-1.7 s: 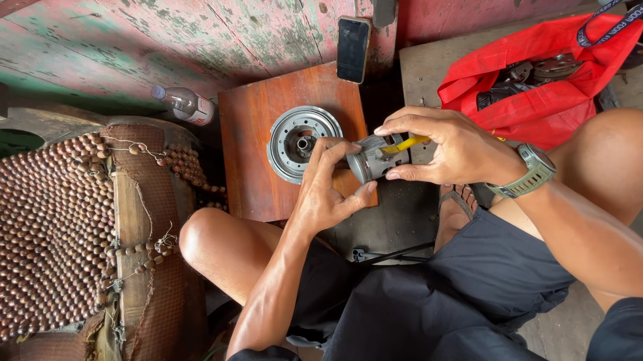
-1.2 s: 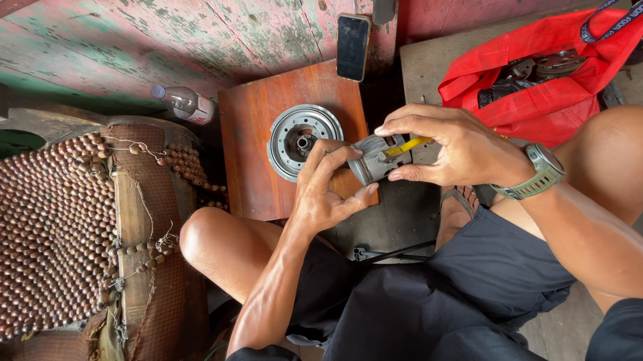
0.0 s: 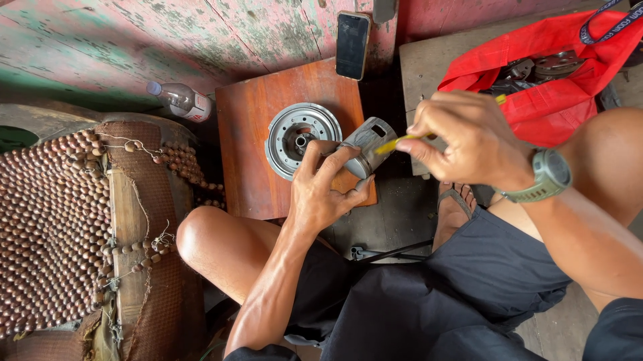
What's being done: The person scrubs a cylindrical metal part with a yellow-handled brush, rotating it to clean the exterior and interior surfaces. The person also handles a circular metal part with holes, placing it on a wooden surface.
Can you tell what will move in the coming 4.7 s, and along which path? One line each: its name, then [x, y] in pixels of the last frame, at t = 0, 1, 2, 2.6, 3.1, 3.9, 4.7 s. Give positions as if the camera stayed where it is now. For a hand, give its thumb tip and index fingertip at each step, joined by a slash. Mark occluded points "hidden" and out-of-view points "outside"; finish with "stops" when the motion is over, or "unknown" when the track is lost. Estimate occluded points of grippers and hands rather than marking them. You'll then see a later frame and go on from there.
cylindrical metal piston: [369, 146] [374, 150] [380, 157] [386, 157] [387, 152] stops
yellow-handled brush: [414, 137] [408, 146] [407, 145] [418, 130] [420, 126] [419, 128] [414, 127]
left hand: [369, 174]/[355, 148] [378, 179]/[358, 147] [382, 186]/[361, 150] [381, 188]/[363, 155] [378, 190]/[346, 123] [371, 174]/[358, 149] [364, 166]/[356, 155]
right hand: [396, 145]/[423, 136] [392, 152]/[422, 143] [390, 151]/[420, 146] [396, 166]/[384, 109] [395, 173]/[393, 115] [395, 173]/[388, 118] [389, 170]/[386, 121]

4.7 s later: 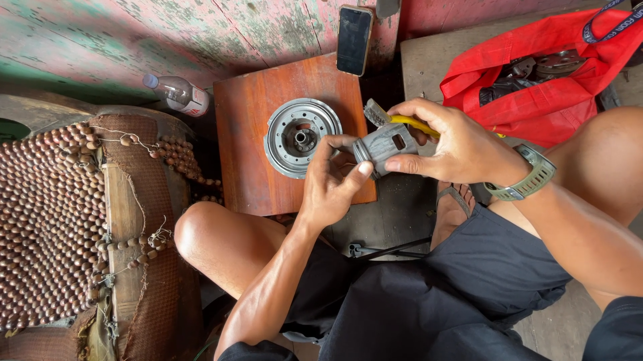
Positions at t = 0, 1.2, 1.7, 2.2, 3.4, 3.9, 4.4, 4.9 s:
cylindrical metal piston: [387, 149] [386, 159] [388, 161] [393, 161] [400, 164] [397, 164] [390, 154] [387, 151]
yellow-handled brush: [418, 124] [403, 172] [406, 174] [409, 151] [416, 146] [437, 125] [421, 153] [417, 159]
left hand: [367, 163]/[358, 152] [371, 173]/[363, 153] [383, 186]/[366, 149] [382, 178]/[366, 156] [387, 193]/[376, 144] [389, 190]/[377, 146] [378, 182]/[375, 142] [375, 177]/[370, 141]
right hand: [392, 167]/[389, 118] [386, 167]/[377, 150] [370, 181]/[379, 152] [377, 180]/[377, 145] [389, 192]/[385, 144] [430, 135]/[426, 120] [424, 150]/[426, 151] [415, 155]/[423, 156]

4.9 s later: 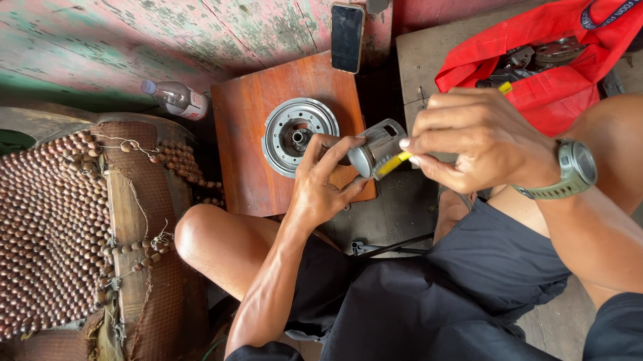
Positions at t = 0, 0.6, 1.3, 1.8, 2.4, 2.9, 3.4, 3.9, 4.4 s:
cylindrical metal piston: [378, 148] [377, 147] [380, 148] [376, 146] [373, 144] [372, 143] [352, 135] [342, 134] [338, 134]
yellow-handled brush: [406, 155] [403, 161] [434, 108] [417, 121] [414, 121] [411, 121] [429, 101] [389, 124] [376, 142]
left hand: [367, 175]/[360, 139] [366, 173]/[359, 138] [371, 176]/[357, 141] [345, 171]/[316, 115] [358, 170]/[346, 128] [358, 170]/[343, 125] [356, 162]/[330, 120] [356, 161]/[320, 130] [355, 158]/[313, 130]
right hand: [404, 151]/[411, 153] [404, 157]/[410, 157] [414, 125]/[406, 91] [387, 173]/[380, 115] [388, 171]/[382, 108] [386, 172]/[377, 109] [413, 106]/[409, 83] [385, 129]/[397, 130] [374, 143]/[385, 151]

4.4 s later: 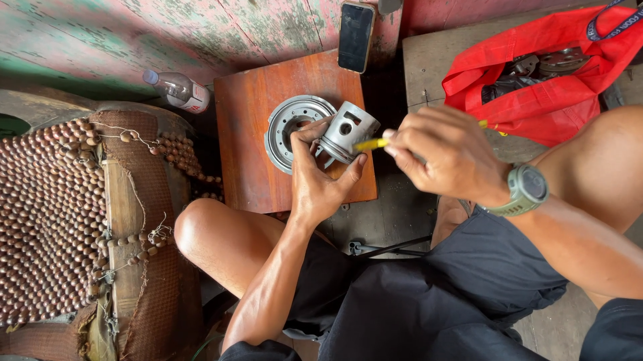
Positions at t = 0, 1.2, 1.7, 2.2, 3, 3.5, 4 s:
cylindrical metal piston: [349, 132] [345, 132] [347, 134] [347, 141] [351, 151] [354, 154] [360, 151]
yellow-handled brush: [388, 142] [409, 120] [389, 145] [398, 130] [415, 126] [405, 136] [418, 121]
left hand: [365, 158]/[323, 127] [362, 158]/[320, 127] [363, 159]/[322, 130] [362, 164]/[323, 109] [379, 172]/[333, 125] [388, 171]/[348, 124] [386, 162]/[352, 125]
right hand: [386, 144]/[396, 151] [411, 121]/[417, 129] [387, 145]/[396, 154] [398, 133]/[404, 139] [404, 131]/[410, 132] [394, 141]/[397, 142] [403, 127]/[411, 129]

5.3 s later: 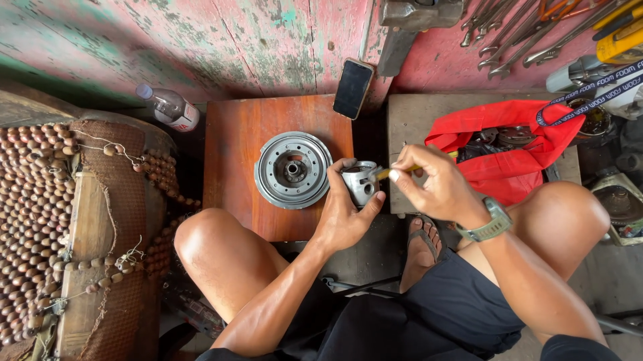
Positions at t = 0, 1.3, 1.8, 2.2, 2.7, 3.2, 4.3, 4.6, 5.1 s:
yellow-handled brush: [408, 167] [412, 168] [403, 175] [401, 177] [404, 173] [402, 179] [404, 180] [407, 179] [408, 176]
right hand: [394, 172]/[399, 176] [400, 172]/[404, 177] [391, 180]/[398, 182] stops

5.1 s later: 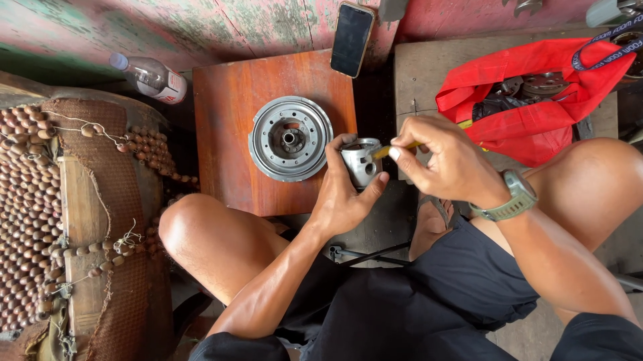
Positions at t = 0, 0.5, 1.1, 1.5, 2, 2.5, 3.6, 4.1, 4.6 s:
cylindrical metal piston: [362, 161] [360, 157] [364, 163] [362, 162] [362, 163] [360, 159] [359, 157] [359, 156] [354, 148]
yellow-handled brush: [412, 143] [425, 132] [406, 151] [410, 148] [410, 147] [420, 136] [421, 137] [422, 137] [449, 115]
left hand: [388, 175]/[355, 136] [385, 169]/[351, 130] [391, 177]/[358, 135] [389, 176]/[356, 134] [387, 176]/[354, 135] [384, 172]/[351, 132] [386, 172]/[350, 130] [388, 171]/[351, 127] [377, 170]/[335, 117]
right hand: [397, 149]/[399, 155] [408, 138]/[412, 137] [392, 155]/[399, 163] [398, 151]/[402, 157] [397, 151]/[401, 158] [405, 141]/[411, 145] [406, 141]/[414, 149] [408, 141]/[410, 148] [429, 117]/[432, 113]

